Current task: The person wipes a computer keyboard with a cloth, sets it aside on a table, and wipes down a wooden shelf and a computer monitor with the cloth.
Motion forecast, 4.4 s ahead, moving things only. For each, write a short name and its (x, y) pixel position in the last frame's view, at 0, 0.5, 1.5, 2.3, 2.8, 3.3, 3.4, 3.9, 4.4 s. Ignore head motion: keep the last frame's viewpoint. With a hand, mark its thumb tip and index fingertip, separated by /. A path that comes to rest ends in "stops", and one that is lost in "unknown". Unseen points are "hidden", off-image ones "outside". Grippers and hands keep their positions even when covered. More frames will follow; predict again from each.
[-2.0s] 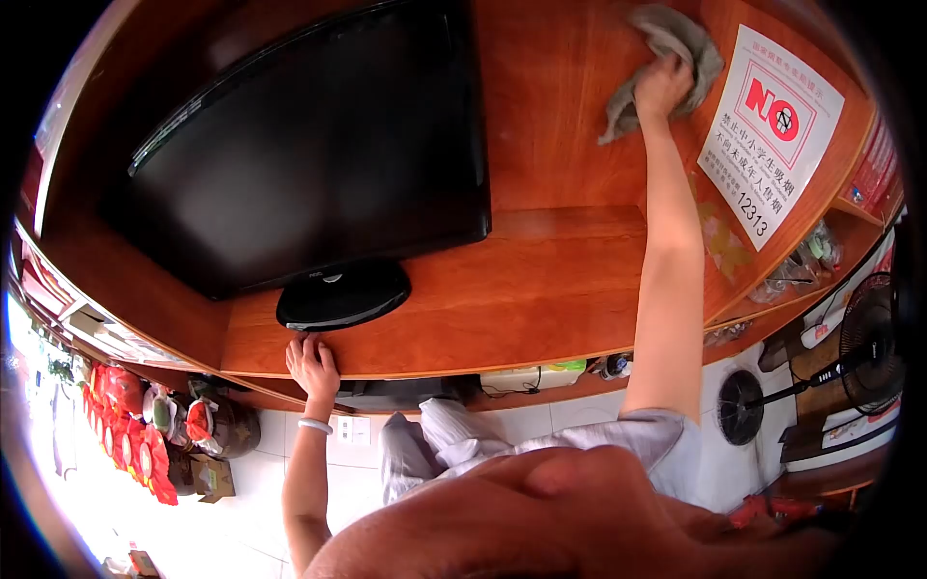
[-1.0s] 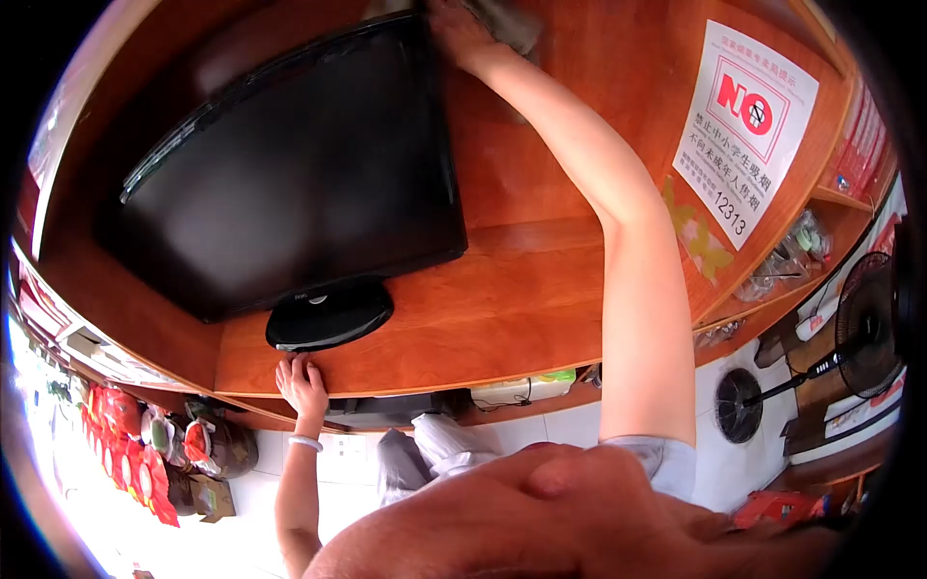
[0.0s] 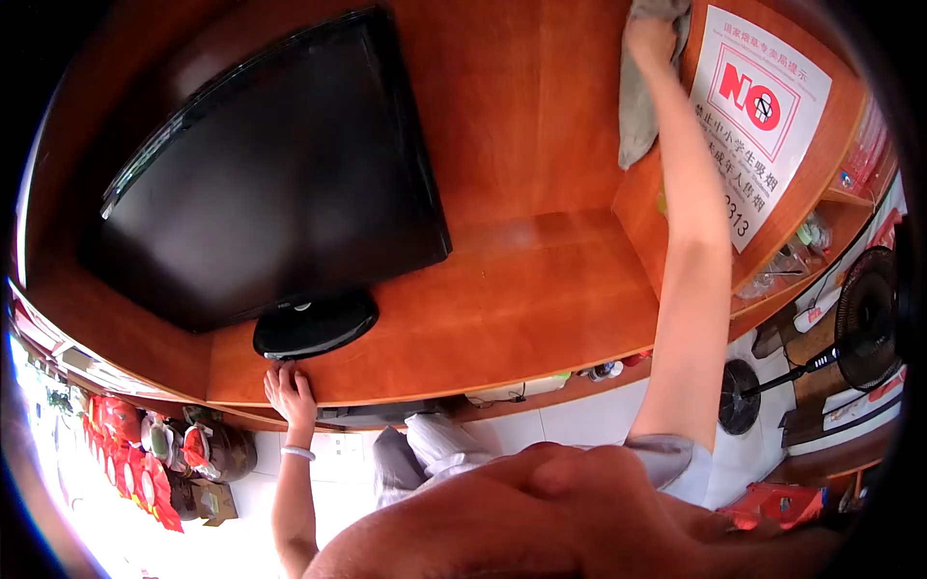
grey-beige cleaning cloth: (640, 80) (620, 105) (479, 134) (620, 372) (517, 296) (593, 344) (635, 326) (593, 265) (458, 286)
right hand: (629, 28)/(636, 27) (610, 77)/(619, 56) (437, 125)/(425, 111) (633, 353)/(618, 352) (457, 316)/(470, 319) (565, 320)/(581, 317) (622, 305)/(635, 306) (562, 236)/(569, 240) (395, 297)/(392, 280)

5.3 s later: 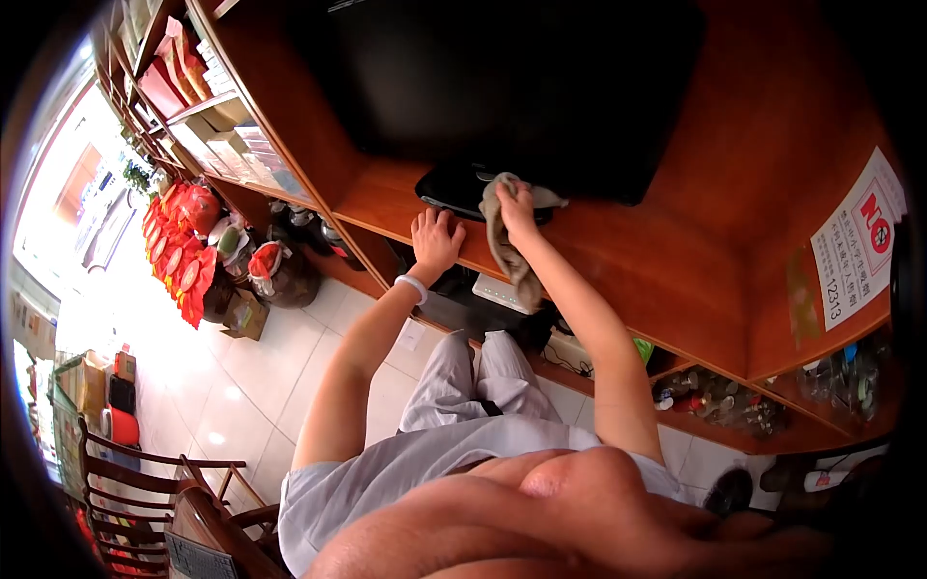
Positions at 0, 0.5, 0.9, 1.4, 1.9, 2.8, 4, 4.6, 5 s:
grey-beige cleaning cloth: (507, 229) (586, 231) (535, 231) (446, 236) (431, 231) (412, 197) (412, 208) (373, 182) (505, 78)
black monitor with oval stand: (507, 84) (507, 84) (507, 84) (507, 84) (507, 84) (517, 97) (486, 94) (434, 87) (434, 87)
left hand: (460, 226)/(450, 214) (458, 227)/(450, 214) (457, 224)/(448, 215) (460, 233)/(460, 218) (400, 192)/(422, 192) (385, 150)/(404, 149) (399, 182)/(412, 177) (394, 182)/(402, 172) (334, 142)/(338, 134)
right hand: (497, 183)/(502, 180) (625, 205)/(620, 200) (528, 194)/(539, 191) (462, 229)/(453, 220) (577, 198)/(574, 189) (686, 115)/(664, 124) (711, 119)/(705, 131) (576, 179)/(562, 200) (508, 83)/(513, 44)

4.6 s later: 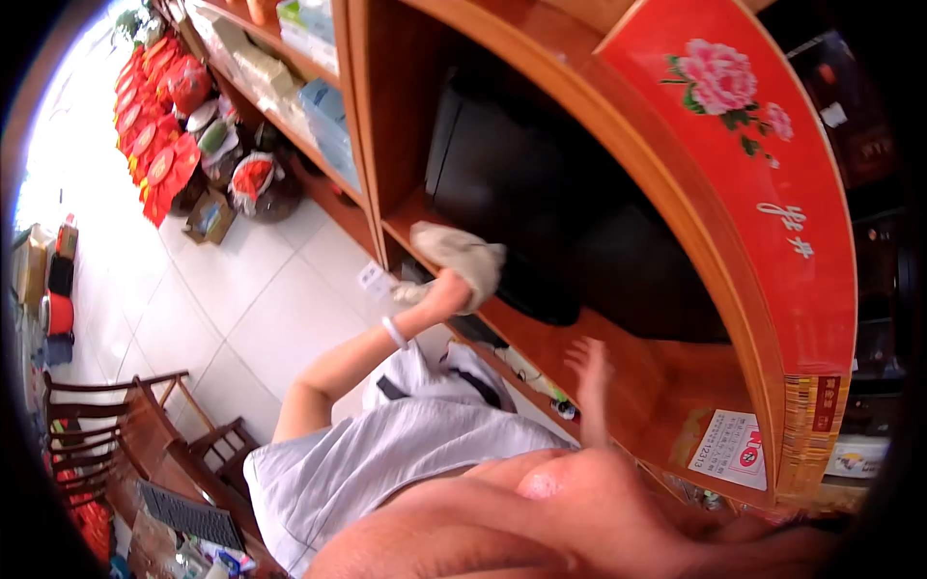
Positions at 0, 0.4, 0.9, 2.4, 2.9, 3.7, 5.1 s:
grey-beige cleaning cloth: (461, 261) (633, 355) (691, 289) hidden hidden (476, 58) (413, 156)
left hand: (484, 278)/(491, 264) (467, 260)/(471, 249) (458, 144)/(441, 117) (450, 132)/(468, 126) (460, 142)/(477, 132) (439, 118)/(459, 123) (397, 133)/(411, 113)
right hand: (610, 343)/(591, 338) (632, 352)/(657, 343) (731, 272)/(743, 264) (697, 180)/(707, 169) (667, 158)/(677, 145) (635, 148)/(643, 132) (596, 337)/(592, 327)

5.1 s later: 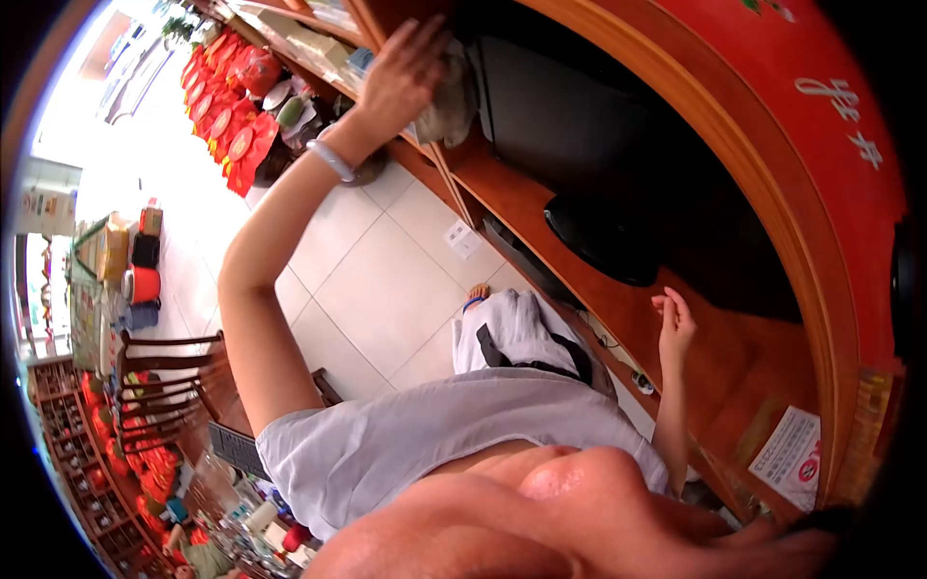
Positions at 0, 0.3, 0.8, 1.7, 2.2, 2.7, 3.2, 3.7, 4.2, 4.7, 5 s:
grey-beige cleaning cloth: (449, 98) (454, 136) (451, 98) (654, 361) (751, 363) (753, 321) (753, 322) (748, 312) (744, 341) (758, 338) (733, 304)
black monitor with oval stand: (630, 166) (630, 166) (630, 166) (630, 166) (630, 166) (672, 175) (670, 173) (677, 160) (674, 151) stops
left hand: (430, 79)/(440, 58) (444, 121)/(448, 106) (429, 65)/(435, 52) (638, 366)/(654, 356) (570, 186)/(567, 186) (572, 176)/(572, 173) (570, 168)/(571, 166) (567, 158)/(566, 158) (557, 180)/(552, 174) (558, 206)/(549, 194) (580, 239)/(558, 191)
right hand: (667, 298)/(664, 288) (678, 299)/(675, 290) (663, 323)/(667, 317) (667, 345)/(650, 329) (767, 379)/(776, 364) (769, 318)/(776, 301) (766, 325)/(770, 308) (762, 318)/(766, 301) (757, 346)/(766, 336) (767, 345)/(783, 334) (745, 304)/(757, 293)

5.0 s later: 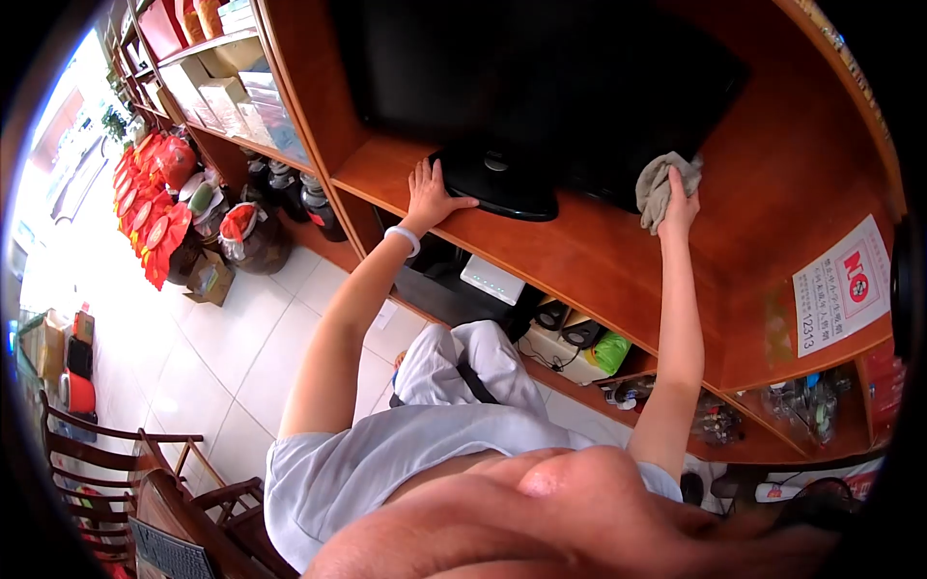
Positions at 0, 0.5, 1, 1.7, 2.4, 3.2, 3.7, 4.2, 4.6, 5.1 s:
grey-beige cleaning cloth: (665, 185) (663, 184) (659, 252) (580, 265) (617, 312) (694, 350) (715, 355) (773, 252) (762, 89) (834, 164)
right hand: (675, 168)/(682, 163) (679, 169)/(683, 165) (645, 258)/(665, 239) (571, 275)/(568, 254) (611, 332)/(620, 316) (683, 369)/(696, 361) (710, 364)/(721, 358) (789, 250)/(798, 246) (745, 78)/(742, 53) (822, 144)/(834, 142)

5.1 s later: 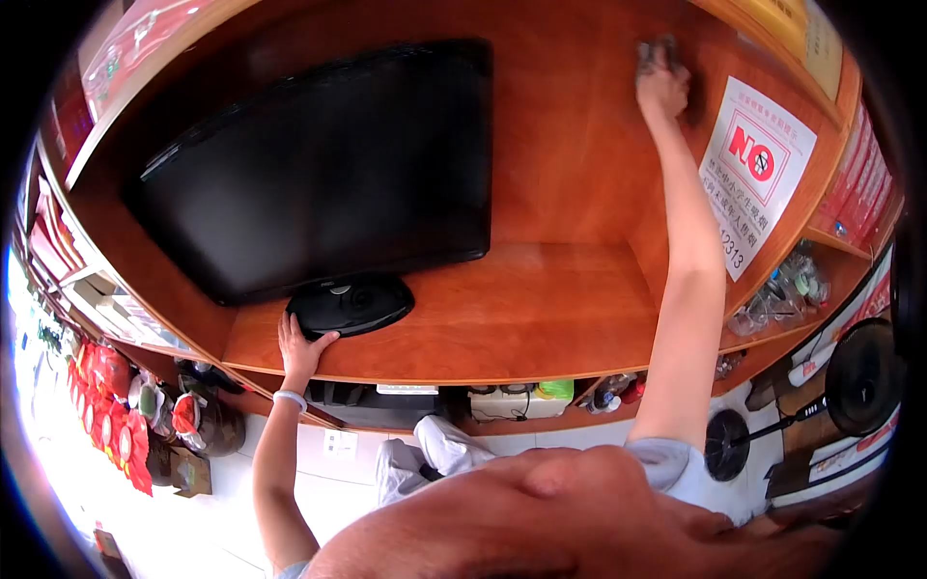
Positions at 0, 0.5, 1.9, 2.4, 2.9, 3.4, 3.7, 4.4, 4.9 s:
grey-beige cleaning cloth: (659, 61) (563, 32) (679, 70) (674, 81) (661, 74) (681, 78) (677, 102) (610, 255) (626, 263)
right hand: (635, 52)/(647, 38) (533, 33)/outside (684, 55)/(688, 38) (684, 63)/(685, 43) (669, 58)/(670, 51) (680, 40)/(667, 51) (671, 72)/(678, 74) (611, 234)/(615, 237) (605, 241)/(612, 245)

